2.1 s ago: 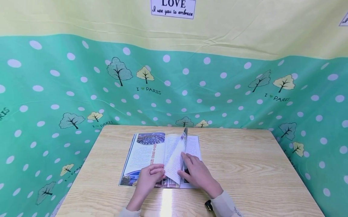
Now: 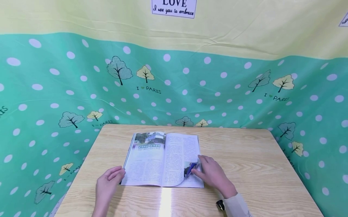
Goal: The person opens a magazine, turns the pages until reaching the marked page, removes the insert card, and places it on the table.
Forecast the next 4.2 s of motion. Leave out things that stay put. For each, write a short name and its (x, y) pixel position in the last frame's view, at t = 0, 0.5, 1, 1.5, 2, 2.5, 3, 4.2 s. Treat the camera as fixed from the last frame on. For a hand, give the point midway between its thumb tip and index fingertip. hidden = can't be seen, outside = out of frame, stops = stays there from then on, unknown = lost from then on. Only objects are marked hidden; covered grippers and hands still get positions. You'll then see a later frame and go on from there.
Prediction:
left hand: (119, 169) (138, 168) (156, 167) (164, 169) (161, 168) (138, 166) (124, 170) (116, 176)
right hand: (194, 164) (192, 164) (180, 161) (176, 162) (176, 162) (180, 171) (182, 178) (190, 168)

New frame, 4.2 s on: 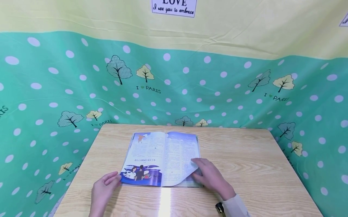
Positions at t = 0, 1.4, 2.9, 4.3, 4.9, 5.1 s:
left hand: (115, 176) (160, 168) (130, 167) (113, 172) stops
right hand: (189, 168) (176, 166) (180, 175) (186, 175) (195, 171) (197, 166)

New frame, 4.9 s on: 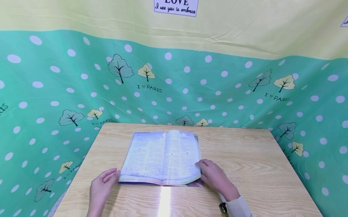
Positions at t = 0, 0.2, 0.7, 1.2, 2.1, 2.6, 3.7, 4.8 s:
left hand: (114, 171) (114, 171) (141, 167) (166, 168) (153, 165) (133, 166) (117, 173) (119, 170)
right hand: (195, 170) (197, 166) (188, 162) (180, 162) (185, 158) (188, 156) (185, 157) (183, 159)

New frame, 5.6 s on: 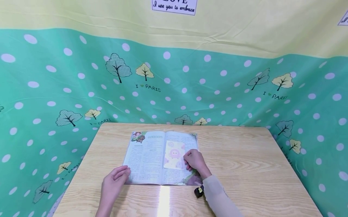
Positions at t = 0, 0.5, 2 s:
pink cartoon insert card: (175, 155) (175, 155) (208, 157)
left hand: (125, 169) (130, 168) (142, 173)
right hand: (183, 160) (185, 158) (216, 156)

